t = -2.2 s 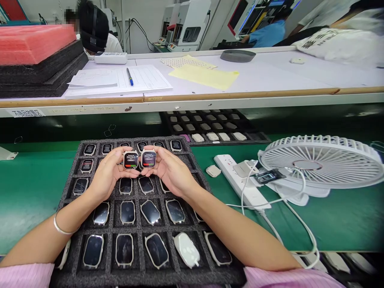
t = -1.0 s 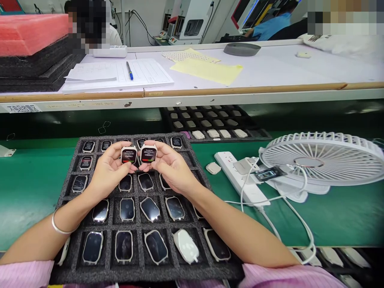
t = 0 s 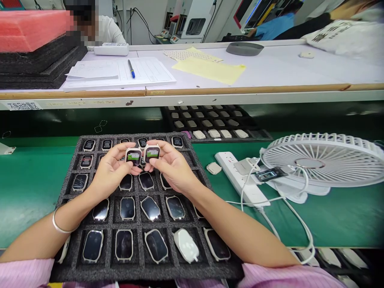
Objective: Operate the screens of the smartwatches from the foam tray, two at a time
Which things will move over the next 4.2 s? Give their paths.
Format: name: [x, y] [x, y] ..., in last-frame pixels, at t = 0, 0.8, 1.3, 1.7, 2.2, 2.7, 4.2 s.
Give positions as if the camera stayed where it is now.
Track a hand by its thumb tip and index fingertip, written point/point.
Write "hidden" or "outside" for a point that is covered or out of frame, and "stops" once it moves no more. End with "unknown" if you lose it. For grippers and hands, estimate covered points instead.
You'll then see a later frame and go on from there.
silver-cased smartwatch body: [133, 156] [134, 157] [135, 134] [131, 116] [127, 56] outside hidden
silver-cased smartwatch body: [152, 154] [152, 154] [155, 133] [161, 111] [166, 50] outside hidden
left hand: [136, 162]/[134, 145] [134, 163]/[134, 146] [134, 144]/[136, 122] [132, 123]/[132, 97] [117, 32]/[128, 17] unknown
right hand: [147, 161]/[147, 144] [148, 163]/[147, 145] [163, 121]/[152, 122] [173, 92]/[157, 95] [181, 2]/[162, 13] unknown

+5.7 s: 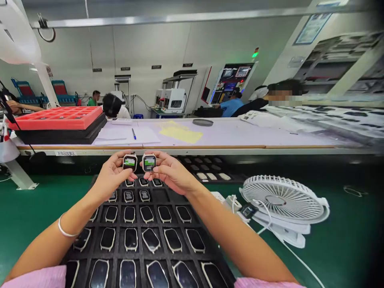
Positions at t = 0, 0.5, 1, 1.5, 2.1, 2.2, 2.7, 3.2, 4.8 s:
silver-cased smartwatch body: [130, 162] [130, 186] [132, 190] stops
silver-cased smartwatch body: [149, 162] [145, 186] [145, 190] [146, 190] [146, 189] [146, 188] [146, 187] [146, 188] hidden
left hand: [136, 170]/[131, 152] [137, 191]/[133, 179] [137, 193]/[134, 183] [136, 193]/[134, 183] [135, 192]/[134, 182] [135, 193]/[133, 181] [135, 192]/[133, 179] [136, 193]/[134, 179] [135, 198]/[134, 183]
right hand: [152, 171]/[145, 155] [145, 189]/[141, 179] [144, 192]/[140, 184] [145, 192]/[142, 183] [146, 195]/[142, 182] [146, 194]/[142, 181] [146, 190]/[144, 180] [147, 194]/[144, 181] unknown

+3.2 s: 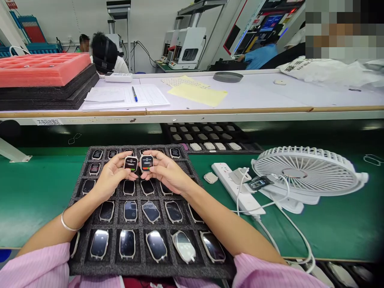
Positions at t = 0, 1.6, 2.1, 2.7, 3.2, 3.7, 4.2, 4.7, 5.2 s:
silver-cased smartwatch body: [131, 164] [132, 165] [151, 194] [144, 184] [132, 168] [132, 169] [133, 172] stops
silver-cased smartwatch body: [146, 163] hidden hidden [162, 157] [145, 166] [145, 166] stops
left hand: [134, 169]/[132, 153] [134, 173]/[132, 157] [149, 205]/[156, 184] [143, 192]/[147, 174] [137, 176]/[132, 160] [136, 176]/[132, 162] [136, 174]/[132, 164] stops

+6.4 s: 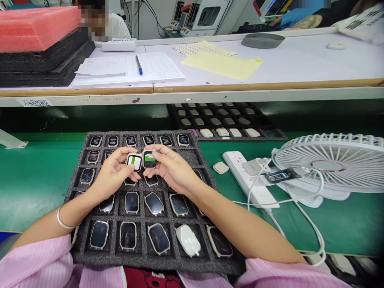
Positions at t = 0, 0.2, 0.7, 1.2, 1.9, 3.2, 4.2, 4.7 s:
left hand: [138, 165]/[136, 152] [138, 165]/[136, 152] [139, 173]/[137, 151] [138, 162]/[135, 155] [138, 165]/[133, 153] [140, 163]/[135, 156] [138, 160]/[130, 155] [137, 169]/[132, 150]
right hand: [149, 154]/[146, 149] [147, 159]/[146, 149] [149, 162]/[148, 148] [148, 157]/[146, 148] [148, 166]/[145, 146] [148, 158]/[148, 150] stops

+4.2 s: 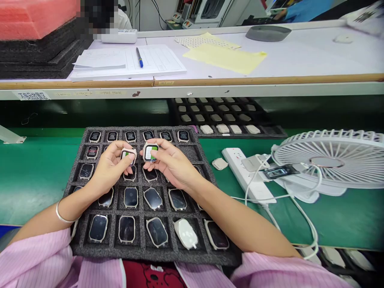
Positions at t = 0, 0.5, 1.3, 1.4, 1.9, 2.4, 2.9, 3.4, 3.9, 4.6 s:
silver-cased smartwatch body: [128, 157] [130, 153] [130, 156] [130, 155] [132, 153] [132, 154] [135, 154] [133, 154] [133, 154] [140, 150]
silver-cased smartwatch body: [151, 153] [152, 151] [153, 152] [153, 151] [153, 149] [153, 150] [156, 152] [155, 150] [156, 151] [179, 131]
left hand: [137, 155]/[129, 150] [136, 164]/[131, 145] [136, 156]/[132, 148] [136, 158]/[132, 147] [137, 164]/[133, 144] [134, 153]/[132, 146] [137, 163]/[135, 145] [134, 156]/[133, 145] [132, 155]/[133, 145] [147, 160]/[142, 140]
right hand: [148, 151]/[147, 144] [148, 152]/[150, 142] [148, 154]/[150, 144] [147, 156]/[150, 144] [148, 161]/[151, 141] [148, 160]/[151, 141] [151, 147]/[154, 145] [148, 161]/[152, 142] [150, 150]/[152, 144] [174, 144]/[174, 123]

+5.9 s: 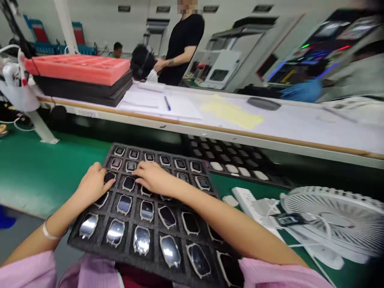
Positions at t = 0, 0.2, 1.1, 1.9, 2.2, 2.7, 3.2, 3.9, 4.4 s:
silver-cased smartwatch body: [109, 178] [111, 179] [152, 162] stops
silver-cased smartwatch body: [128, 183] [127, 184] [164, 165] [167, 164] [167, 164] [167, 166] stops
left hand: [112, 179]/[106, 179] [112, 180]/[111, 180] [163, 166]/[159, 158] [158, 168]/[155, 157] stops
right hand: [136, 181]/[131, 176] [126, 186]/[131, 181] [167, 166]/[160, 158] [171, 168]/[163, 156] [172, 168]/[164, 157] [172, 170]/[164, 159] [173, 170]/[167, 159] stops

